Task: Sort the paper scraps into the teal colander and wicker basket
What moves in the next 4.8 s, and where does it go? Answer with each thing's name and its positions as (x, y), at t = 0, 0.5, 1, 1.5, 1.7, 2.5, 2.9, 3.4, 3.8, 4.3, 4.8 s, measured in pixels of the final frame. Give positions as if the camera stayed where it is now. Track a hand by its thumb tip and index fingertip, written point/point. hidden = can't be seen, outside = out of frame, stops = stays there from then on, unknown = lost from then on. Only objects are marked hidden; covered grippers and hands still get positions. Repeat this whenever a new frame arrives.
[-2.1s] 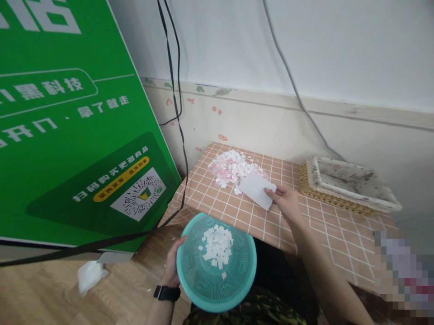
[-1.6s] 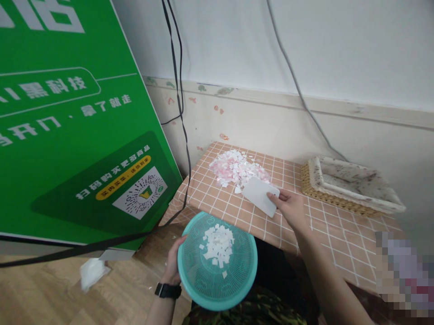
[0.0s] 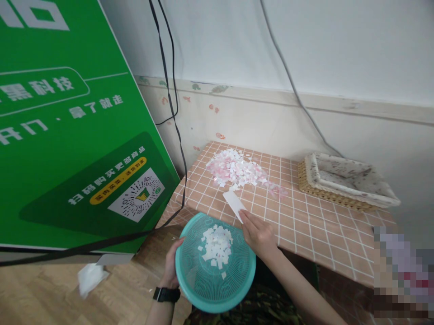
white scraper card: (235, 205) (246, 201) (259, 196) (258, 189) (257, 186) (244, 205) (275, 194) (248, 205) (259, 193) (242, 187) (244, 183)
right hand: (247, 223)/(237, 212) (258, 220)/(249, 209) (267, 211)/(265, 206) (271, 194)/(270, 194) (269, 191)/(267, 191) (259, 219)/(252, 210) (283, 211)/(281, 204) (261, 220)/(254, 210) (269, 205)/(266, 202) (256, 187)/(254, 187) (257, 181)/(260, 186)

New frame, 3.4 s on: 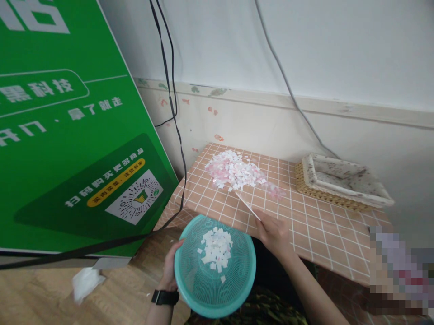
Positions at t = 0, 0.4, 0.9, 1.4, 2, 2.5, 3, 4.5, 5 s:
teal plastic colander: (216, 266) (215, 265) (215, 266) (215, 265) (215, 265) (215, 266) (217, 267) (258, 287) (258, 280)
white scraper card: (248, 206) (258, 194) (241, 188) (243, 184) (245, 188) (254, 192) (258, 194) (260, 199) (261, 188)
left hand: (187, 242)/(192, 242) (186, 242)/(190, 242) (187, 242)/(192, 242) (187, 242)/(192, 242) (187, 242)/(192, 242) (187, 242)/(193, 242) (189, 242)/(195, 243) (226, 251)/(232, 257) (224, 251)/(232, 256)
right hand: (260, 221)/(253, 211) (268, 206)/(265, 203) (255, 188)/(253, 188) (256, 182)/(258, 187) (257, 184)/(261, 190) (265, 188)/(272, 194) (268, 192)/(273, 197) (272, 198)/(273, 203) (271, 188)/(269, 188)

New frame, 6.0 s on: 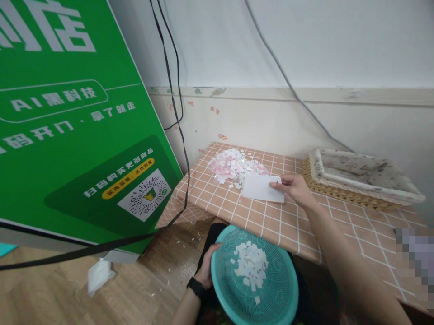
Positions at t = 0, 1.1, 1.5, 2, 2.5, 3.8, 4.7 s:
white scraper card: (263, 188) (259, 191) (247, 211) (264, 186) (255, 183) (248, 179) (254, 182)
right hand: (272, 185)/(270, 184) (271, 194)/(269, 195) (264, 229)/(252, 217) (275, 191)/(274, 192) (266, 185)/(269, 192) (258, 178)/(257, 177) (263, 180)/(263, 179)

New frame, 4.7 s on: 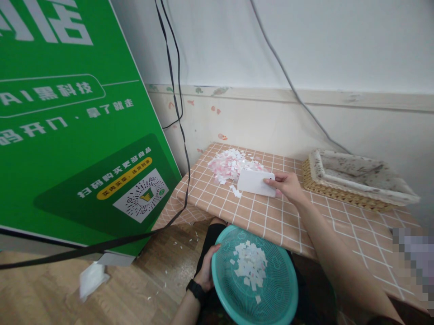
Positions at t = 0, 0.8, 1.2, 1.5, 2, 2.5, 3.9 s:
white scraper card: (256, 182) (257, 179) (262, 180) (256, 184) (254, 182) (252, 180) (246, 187)
right hand: (266, 181)/(265, 180) (268, 179)/(267, 177) (272, 179)/(271, 177) (266, 183)/(266, 182) (264, 180)/(263, 180) (262, 180)/(261, 178) (257, 186)/(255, 187)

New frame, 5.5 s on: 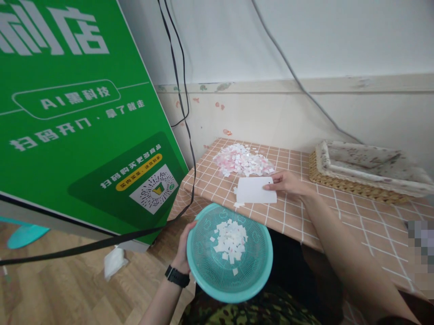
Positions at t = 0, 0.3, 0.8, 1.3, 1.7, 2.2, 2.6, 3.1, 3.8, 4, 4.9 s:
white scraper card: (256, 190) (245, 204) (252, 181) (253, 180) (242, 203) (272, 169) (269, 168) (263, 168) (264, 174) (266, 177) (259, 173)
small bunch of white paper scraps: (239, 205) (232, 225) hidden hidden hidden hidden hidden hidden hidden hidden hidden
right hand: (268, 188)/(264, 186) (257, 201)/(251, 196) (262, 182)/(260, 177) (263, 180)/(262, 176) (254, 199)/(249, 196) (280, 167)/(281, 164) (277, 167)/(277, 164) (273, 168)/(272, 163) (274, 171)/(273, 166) (274, 172)/(273, 166) (270, 172)/(268, 166)

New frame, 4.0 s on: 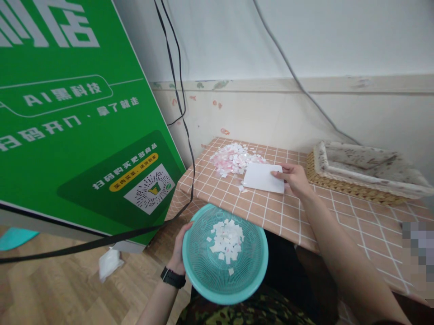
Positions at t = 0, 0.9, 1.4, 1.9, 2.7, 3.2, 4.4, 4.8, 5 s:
teal plastic colander: (225, 254) (225, 254) (225, 254) (226, 255) (228, 255) (229, 255) (229, 254) (234, 260) (236, 255)
white scraper card: (264, 178) (256, 174) (262, 175) (260, 180) (258, 183) (254, 192) (247, 173) (251, 181) (235, 191)
small bunch of white paper scraps: (242, 189) (242, 188) (242, 188) (241, 193) (238, 202) (237, 204) hidden hidden hidden
left hand: (195, 225)/(202, 226) (196, 225)/(202, 226) (194, 226)/(201, 226) (195, 225)/(201, 226) (196, 227)/(204, 228) (195, 226)/(204, 226) (197, 229)/(203, 230) (203, 234)/(209, 236) (208, 233)/(212, 234)
right hand: (272, 173)/(270, 168) (268, 173)/(265, 167) (271, 174)/(269, 168) (270, 178)/(268, 171) (269, 183)/(275, 178) (265, 192)/(271, 187) (258, 175)/(256, 174) (266, 185)/(263, 185) (245, 194)/(242, 189)

